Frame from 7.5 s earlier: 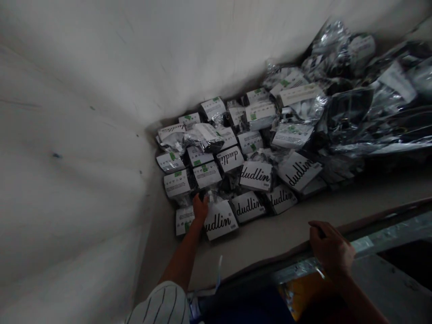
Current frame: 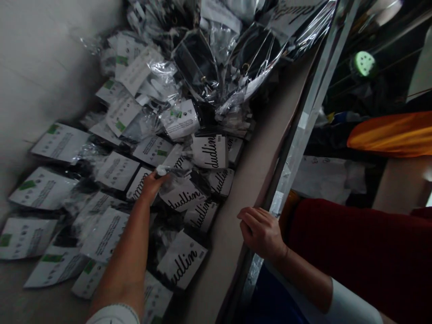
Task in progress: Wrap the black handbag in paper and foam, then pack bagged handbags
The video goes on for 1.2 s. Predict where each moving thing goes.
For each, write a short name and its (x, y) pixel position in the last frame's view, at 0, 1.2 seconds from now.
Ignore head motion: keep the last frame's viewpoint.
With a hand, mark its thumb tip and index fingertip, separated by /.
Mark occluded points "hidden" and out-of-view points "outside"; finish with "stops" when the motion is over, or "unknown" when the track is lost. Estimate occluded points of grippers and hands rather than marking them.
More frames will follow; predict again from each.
bagged black item with white dudlin label: (181, 193) (203, 210)
left hand: (171, 174)/(166, 172) (188, 195)/(185, 198)

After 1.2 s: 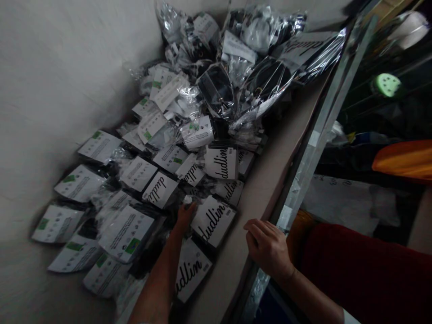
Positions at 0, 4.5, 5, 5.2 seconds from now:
left hand: (199, 202)/(196, 205) (214, 164)/(205, 162) (206, 160)/(210, 162) (204, 161)/(204, 162)

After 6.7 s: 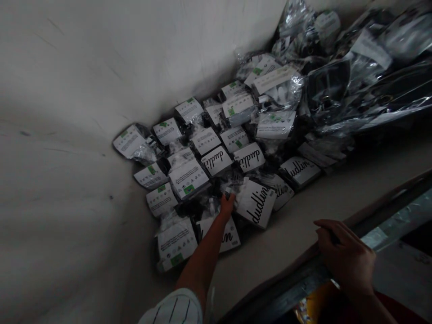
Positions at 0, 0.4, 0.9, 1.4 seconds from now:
bagged black item with white dudlin label: (254, 202) (253, 201) (232, 174) (230, 180)
left hand: (234, 193)/(232, 193) (236, 186)/(231, 186) (233, 205)/(240, 197) (238, 200)/(238, 191)

